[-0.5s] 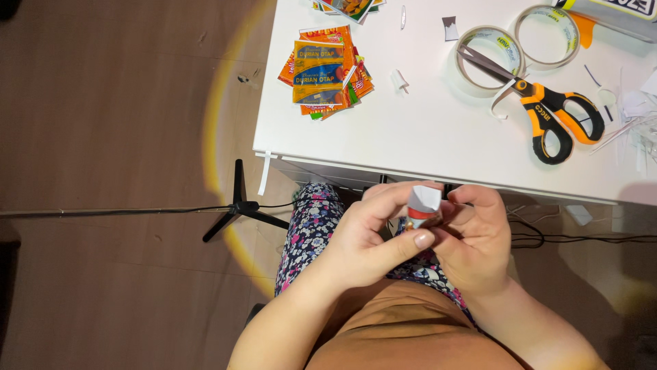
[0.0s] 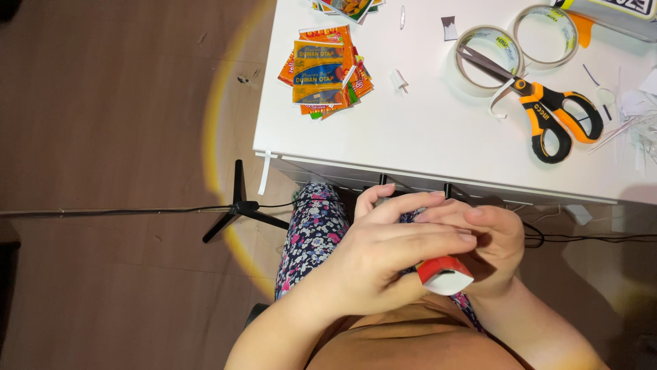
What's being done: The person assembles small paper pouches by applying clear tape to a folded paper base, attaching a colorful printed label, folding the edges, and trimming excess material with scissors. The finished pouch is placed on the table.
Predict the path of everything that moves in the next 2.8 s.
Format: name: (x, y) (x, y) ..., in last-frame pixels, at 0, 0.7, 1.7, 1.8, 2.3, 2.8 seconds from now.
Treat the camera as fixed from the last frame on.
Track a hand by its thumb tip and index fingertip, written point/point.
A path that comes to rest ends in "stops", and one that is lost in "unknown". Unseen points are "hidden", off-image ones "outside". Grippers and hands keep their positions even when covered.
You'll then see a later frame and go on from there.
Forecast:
small red printed paper pouch: (443, 273) (446, 281) (432, 188) (429, 190) (422, 185) (401, 199)
left hand: (444, 260)/(467, 244) (458, 273)/(471, 255) (417, 213)/(412, 212) (416, 212)/(410, 213) (407, 208)/(410, 220) (409, 208)/(402, 175)
right hand: (460, 252)/(474, 216) (459, 227)/(455, 246) (429, 214)/(469, 169) (427, 215)/(468, 169) (430, 212)/(464, 162) (430, 213)/(449, 162)

